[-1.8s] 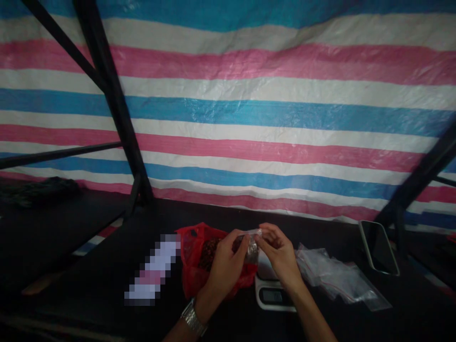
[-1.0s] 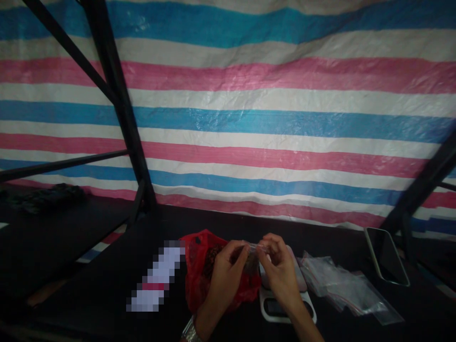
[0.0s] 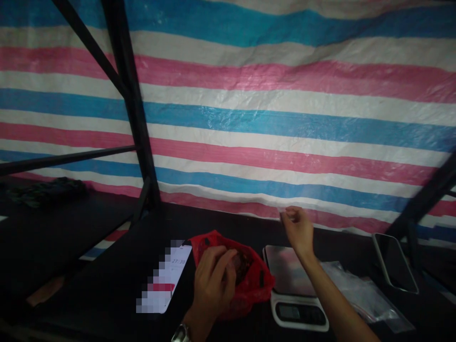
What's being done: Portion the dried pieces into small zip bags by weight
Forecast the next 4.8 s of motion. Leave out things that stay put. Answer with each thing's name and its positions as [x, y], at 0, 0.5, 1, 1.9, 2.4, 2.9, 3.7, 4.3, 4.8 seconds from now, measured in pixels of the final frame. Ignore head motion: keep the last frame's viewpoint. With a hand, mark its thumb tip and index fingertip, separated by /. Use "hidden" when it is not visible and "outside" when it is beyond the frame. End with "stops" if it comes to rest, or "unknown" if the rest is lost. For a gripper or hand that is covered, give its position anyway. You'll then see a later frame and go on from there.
small zip bag of dried pieces: [286, 218] [255, 231] stops
small clear zip bag: hidden hidden [325, 273] [246, 262] [258, 289] [238, 270] [205, 278] [201, 275] [232, 262]
left hand: [226, 257]/[236, 250] [207, 261]/[218, 257] [230, 275]/[243, 268] [243, 272]/[243, 278] [268, 302]/[264, 266] [241, 271]/[238, 251] [213, 269]/[209, 260] [208, 267]/[204, 257] [228, 264]/[228, 248]
right hand: [280, 211]/[282, 212] [319, 262]/[312, 255] [318, 260]/[314, 256] [251, 268]/[249, 263] [266, 290]/[251, 277] [253, 266]/[244, 256] [242, 265]/[230, 260] [219, 279]/[220, 268] [236, 258]/[239, 246]

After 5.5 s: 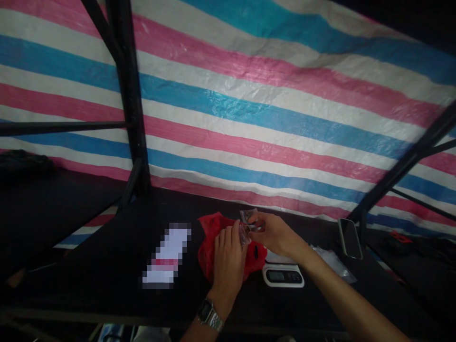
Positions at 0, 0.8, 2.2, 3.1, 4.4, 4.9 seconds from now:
small clear zip bag: [244, 236] [244, 236] [210, 235] [205, 244] [235, 233] [223, 227]
left hand: [241, 237]/[239, 222] [237, 240]/[242, 225] [219, 227]/[212, 221] [211, 235]/[206, 231] [240, 238]/[235, 225] [230, 223]/[223, 213]
right hand: [251, 235]/[246, 227] [250, 233]/[247, 233] [243, 239]/[235, 237] [224, 247]/[217, 244] [243, 231]/[233, 221] [240, 239]/[232, 235]

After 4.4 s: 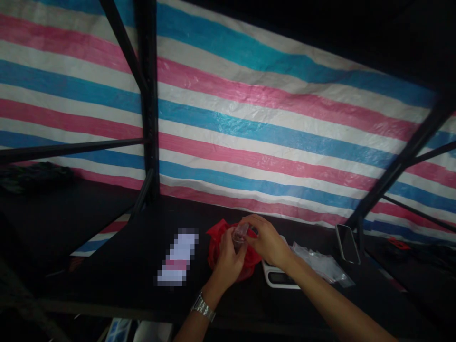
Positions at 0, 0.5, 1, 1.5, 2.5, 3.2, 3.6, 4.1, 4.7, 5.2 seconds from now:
small clear zip bag: [239, 237] [229, 231] [232, 248] [235, 266] [250, 280] [235, 249] [239, 241] [242, 236] [241, 239] [247, 243]
left hand: [244, 241]/[239, 229] [235, 228]/[228, 218] [241, 244]/[229, 232] [243, 263]/[230, 248] [255, 278]/[249, 262] [244, 247]/[231, 230] [245, 238]/[237, 225] [245, 236]/[238, 222] [246, 240]/[236, 220] [244, 229]/[243, 228]
right hand: [247, 234]/[238, 225] [244, 243]/[236, 240] [248, 245]/[241, 244] [251, 253]/[243, 252] [239, 260]/[234, 258] [248, 233]/[244, 229] [248, 230]/[244, 225] [250, 228]/[244, 221] [247, 234]/[243, 236] [255, 235]/[251, 238]

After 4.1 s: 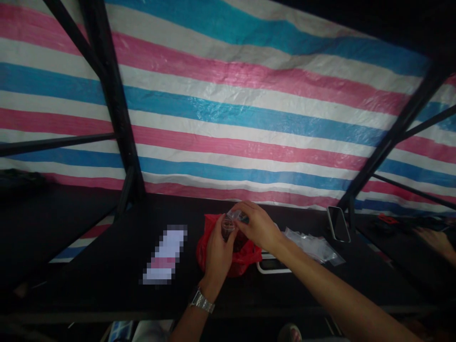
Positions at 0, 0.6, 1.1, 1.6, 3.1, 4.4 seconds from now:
small clear zip bag: [229, 228] [228, 231] [232, 235] [266, 222] [268, 235] [268, 235]
left hand: [233, 227]/[225, 214] [234, 232]/[223, 212] [228, 221]/[230, 219] [222, 222]/[224, 212] [237, 238]/[240, 234] [208, 231]/[206, 224]
right hand: [237, 219]/[230, 213] [233, 226]/[230, 228] [242, 226]/[238, 229] [274, 213]/[274, 219] [302, 229]/[296, 228] [239, 215]/[233, 214]

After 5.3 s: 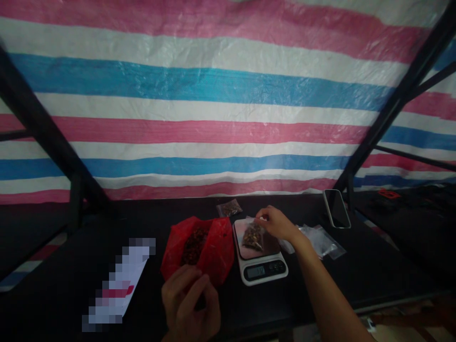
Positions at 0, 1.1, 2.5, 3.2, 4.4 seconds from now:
small clear zip bag: [253, 236] [183, 255] [184, 263] [185, 256] [206, 259]
left hand: [200, 274]/[208, 281] [188, 250]/[190, 244] [186, 248]/[187, 240] [193, 250]/[191, 234] [199, 256]/[197, 250]
right hand: [255, 219]/[254, 222] [204, 241]/[214, 251] [212, 248]/[216, 257] [205, 242]/[206, 250] [203, 238]/[205, 249]

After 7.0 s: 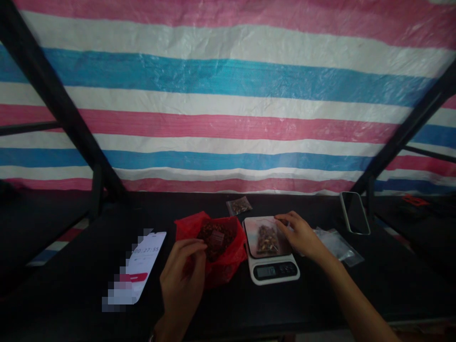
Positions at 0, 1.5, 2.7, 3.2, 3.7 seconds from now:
small clear zip bag: [267, 238] [229, 263] [263, 238] stops
left hand: [199, 246]/[206, 250] [218, 249]/[227, 247] [237, 267]/[252, 261] [236, 246]/[243, 246] [199, 245]/[207, 240]
right hand: [276, 222]/[272, 221] [215, 238]/[213, 239] [279, 222]/[276, 222] [286, 212]/[280, 217] [276, 221]/[274, 226]

